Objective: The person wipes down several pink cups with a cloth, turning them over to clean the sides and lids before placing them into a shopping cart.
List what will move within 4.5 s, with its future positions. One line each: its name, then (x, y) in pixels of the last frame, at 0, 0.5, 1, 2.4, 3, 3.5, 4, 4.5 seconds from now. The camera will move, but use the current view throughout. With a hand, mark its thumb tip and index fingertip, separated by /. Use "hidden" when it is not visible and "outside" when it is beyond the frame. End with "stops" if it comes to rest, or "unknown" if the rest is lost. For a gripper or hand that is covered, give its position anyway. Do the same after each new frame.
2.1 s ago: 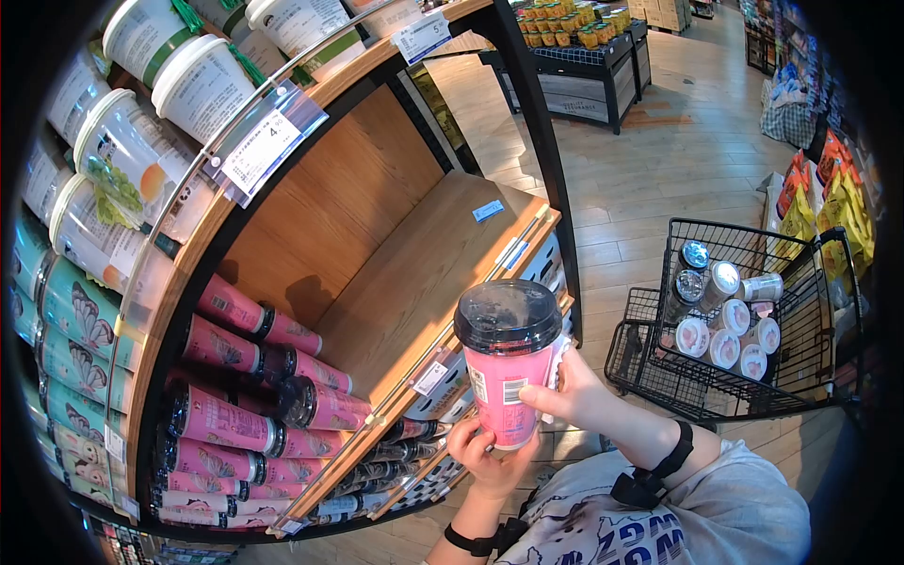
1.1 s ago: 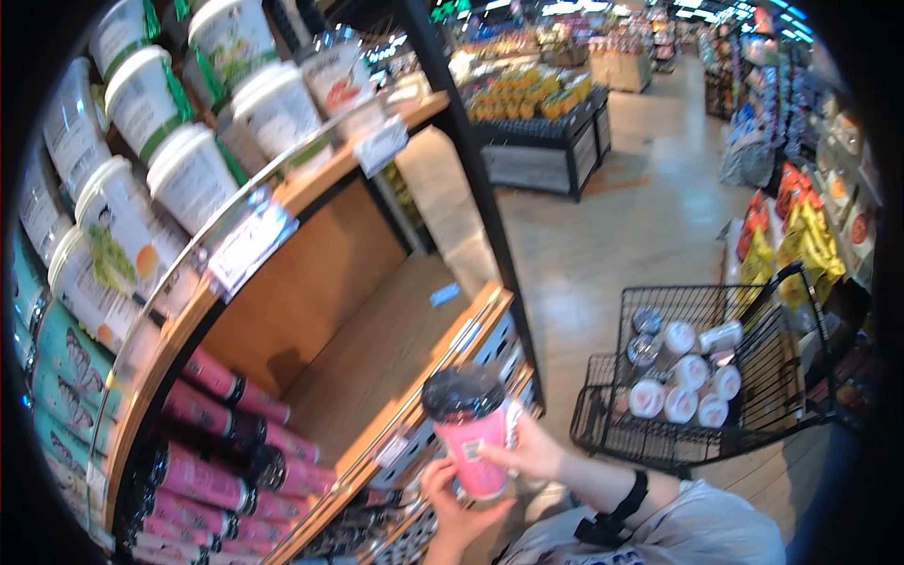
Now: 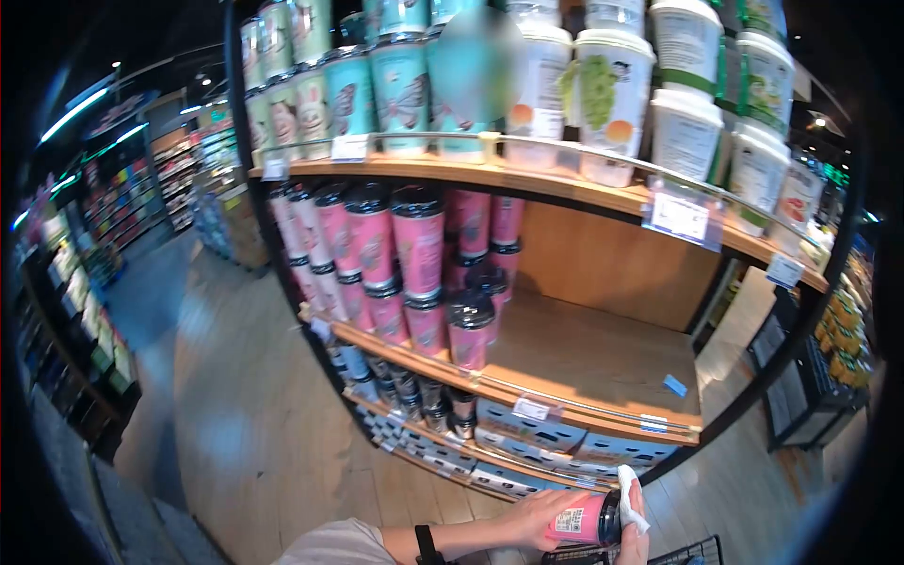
pink cup with black lid: (583, 518) (507, 497) (417, 425) (552, 329) stops
pink cup with black lid: (470, 329) (470, 329) (470, 329) (476, 329) (475, 353) (450, 340) (456, 353) (457, 347)
white cloth: (631, 500) (549, 476) (414, 484) (477, 379) (468, 397) (437, 386) (453, 388) (445, 379)
left hand: (561, 538)/(587, 488) (488, 521)/(498, 469) (407, 460)/(406, 399) (457, 363)/(446, 324) (439, 391)/(437, 342) (429, 378)/(404, 332) (421, 396)/(436, 361) (439, 389)/(415, 337)
right hand: (620, 530)/(621, 501) (550, 505)/(541, 489) (397, 467)/(418, 438) (464, 355)/(501, 332) (465, 358)/(477, 338) (433, 350)/(470, 325) (451, 357)/(458, 331) (438, 348)/(472, 323)

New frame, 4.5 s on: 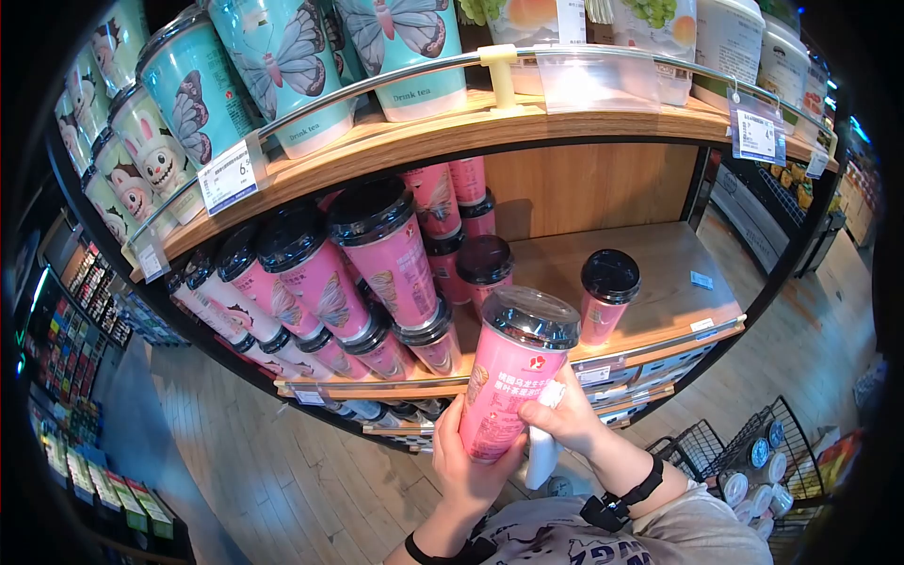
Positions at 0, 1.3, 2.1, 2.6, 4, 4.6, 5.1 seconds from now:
pink cup with black lid: (513, 374) (508, 389) (506, 392) (505, 392) (487, 394) (456, 411) (504, 386)
white cloth: (542, 438) (550, 450) (555, 456) (554, 452) (541, 460) (549, 448) (529, 450)
left hand: (522, 437)/(460, 396) (519, 460)/(458, 423) (512, 465)/(459, 422) (520, 466)/(464, 419) (518, 462)/(459, 407) (448, 442)/(476, 406) (503, 440)/(460, 393)
right hand: (517, 410)/(524, 342) (527, 418)/(512, 358) (524, 426)/(516, 362) (522, 413)/(514, 364) (497, 440)/(504, 365) (520, 413)/(506, 382) (506, 405)/(500, 378)

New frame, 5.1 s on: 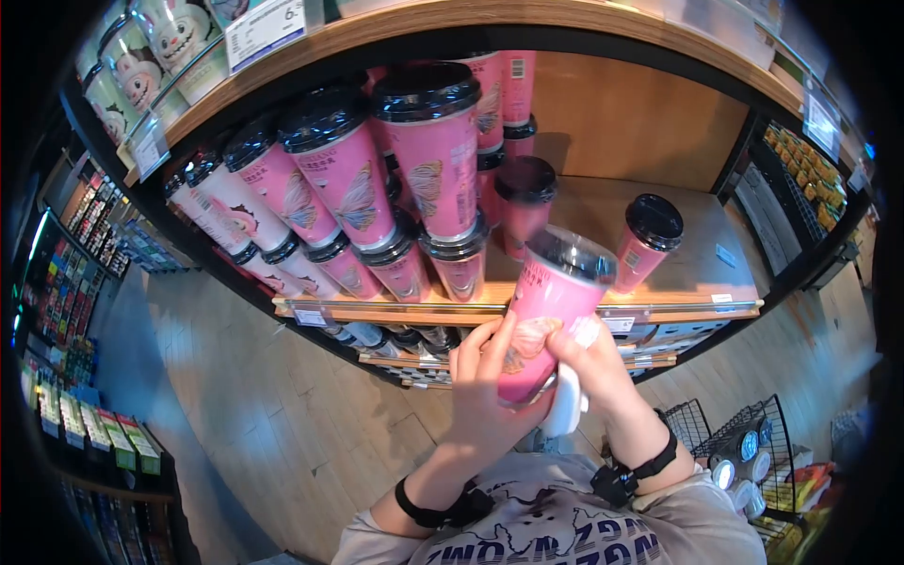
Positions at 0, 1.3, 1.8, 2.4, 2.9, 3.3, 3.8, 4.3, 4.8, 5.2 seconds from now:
pink cup with black lid: (548, 315) (519, 340) (492, 359) (535, 360) (557, 348) (548, 348) (534, 348) (545, 371) (522, 378) (445, 416)
white cloth: (568, 391) (548, 421) (602, 357) (564, 305) (597, 274) (567, 321) (634, 292) (567, 316) (562, 306) (579, 346)
left hand: (537, 378)/(502, 316) (526, 391)/(477, 342) (495, 393)/(501, 349) (540, 384)/(512, 329) (558, 376)/(524, 311) (555, 382)/(534, 319) (517, 406)/(525, 327) (529, 392)/(525, 342) (528, 422)/(504, 351) (450, 429)/(467, 388)
right hand: (554, 335)/(541, 306) (506, 393)/(524, 314) (628, 313)/(608, 299) (562, 370)/(550, 310) (608, 355)/(597, 292) (581, 403)/(554, 375) (668, 297)/(635, 269) (581, 358)/(557, 329) (602, 370)/(556, 321) (662, 337)/(608, 304)

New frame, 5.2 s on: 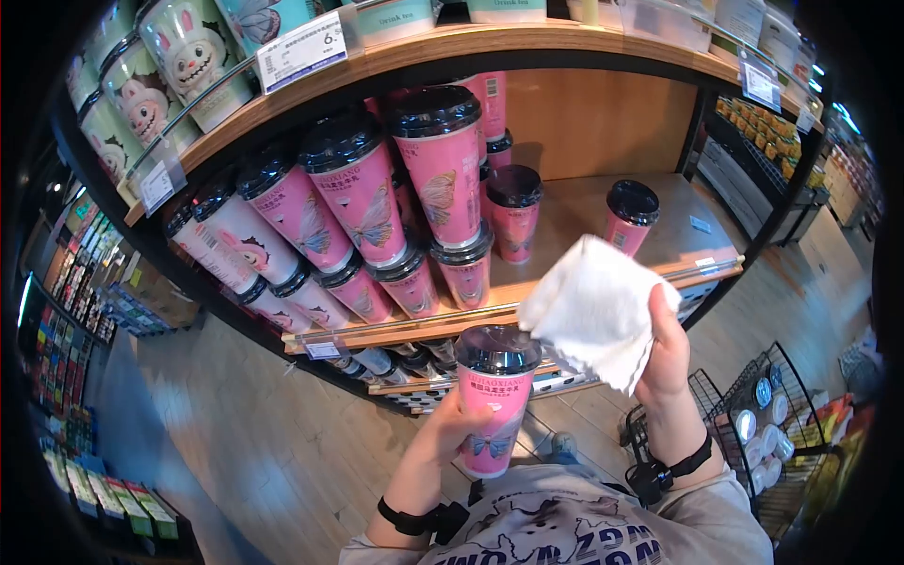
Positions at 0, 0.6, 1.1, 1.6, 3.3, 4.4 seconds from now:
pink cup with black lid: (629, 218) (629, 218) (629, 218) (629, 218) (760, 365) outside
pink cup with black lid: (493, 398) (577, 361) (776, 403) (827, 440) (784, 445) (784, 445)
white cloth: (596, 311) (599, 435) (802, 461) (814, 476) (791, 461) hidden
left hand: (496, 414)/(499, 379) (542, 360)/(599, 371) (776, 436)/(768, 391) (812, 448)/(820, 419) (762, 373)/(772, 340) (741, 537)/(749, 517)
right hand: (664, 285)/(612, 272) (604, 493)/(578, 476) (819, 423)/(801, 416) (830, 448)/(829, 439) (799, 440)/(802, 419) outside

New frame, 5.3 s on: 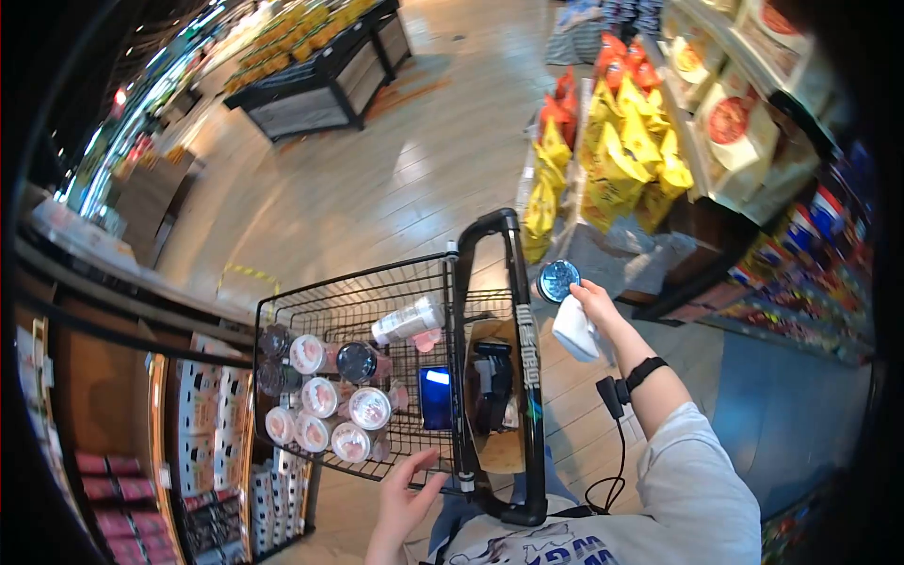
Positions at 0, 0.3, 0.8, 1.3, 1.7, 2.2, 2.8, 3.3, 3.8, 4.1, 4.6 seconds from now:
pink cup with black lid: (558, 281) (491, 291) hidden hidden hidden hidden hidden hidden hidden hidden hidden
pink cup with black lid: (132, 488) (132, 488) (132, 488) (132, 488) (132, 488) (132, 488) (126, 485) (140, 505) stops
white cloth: (576, 328) (544, 332) (573, 340) outside (204, 554) (146, 488) (149, 461) (115, 491) (125, 468) (119, 499) (121, 466)
left hand: (439, 477)/(428, 452) (410, 482)/(395, 466) (389, 515)/(377, 497) outside/(276, 564) outside (171, 528)/(165, 523) (131, 482)/(127, 495) (142, 501)/(123, 490) (138, 506)/(118, 499) (140, 503)/(124, 493) (130, 509)/(127, 494)
right hand: (571, 288)/(571, 284) (507, 289)/(510, 297) (571, 301)/(564, 308) outside/(366, 560) (196, 554)/(193, 538) (140, 485)/(139, 474) (142, 458)/(144, 446) (132, 509)/(114, 499) (119, 466)/(125, 462) (134, 518)/(121, 510) (113, 463)/(119, 455)

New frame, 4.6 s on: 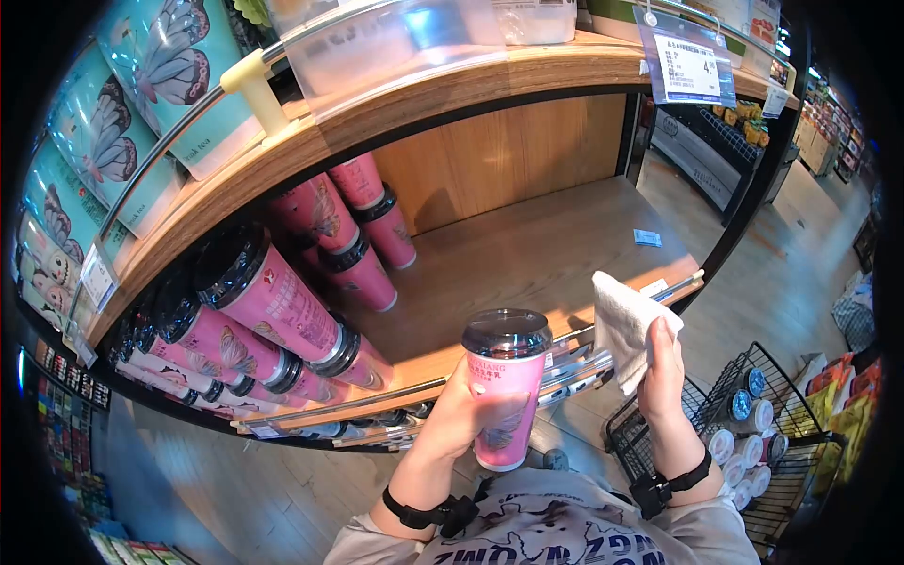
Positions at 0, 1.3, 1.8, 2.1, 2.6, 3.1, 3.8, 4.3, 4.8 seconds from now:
pink cup with black lid: (504, 387) (519, 368) (499, 392) (505, 358) (507, 389) (499, 393) (460, 350) (516, 399) (449, 362)
white cloth: (629, 328) (597, 339) (557, 344) (557, 415) (552, 348) (589, 309) (599, 387) (512, 330) (535, 425)
left hand: (522, 398)/(515, 351) (532, 408)/(513, 342) (522, 408)/(527, 357) (522, 392)/(478, 331) (532, 407)/(491, 340) (464, 372)/(495, 353) (408, 335)/(464, 320) (457, 351)/(503, 335) (414, 347)/(459, 331)
right hand: (660, 321)/(628, 305) (598, 375)/(555, 334) (557, 347)/(534, 337) (574, 345)/(548, 351) (557, 412)/(532, 360) (590, 362)/(572, 307) (617, 351)/(590, 353) (527, 394)/(494, 350) (576, 447)/(545, 445)

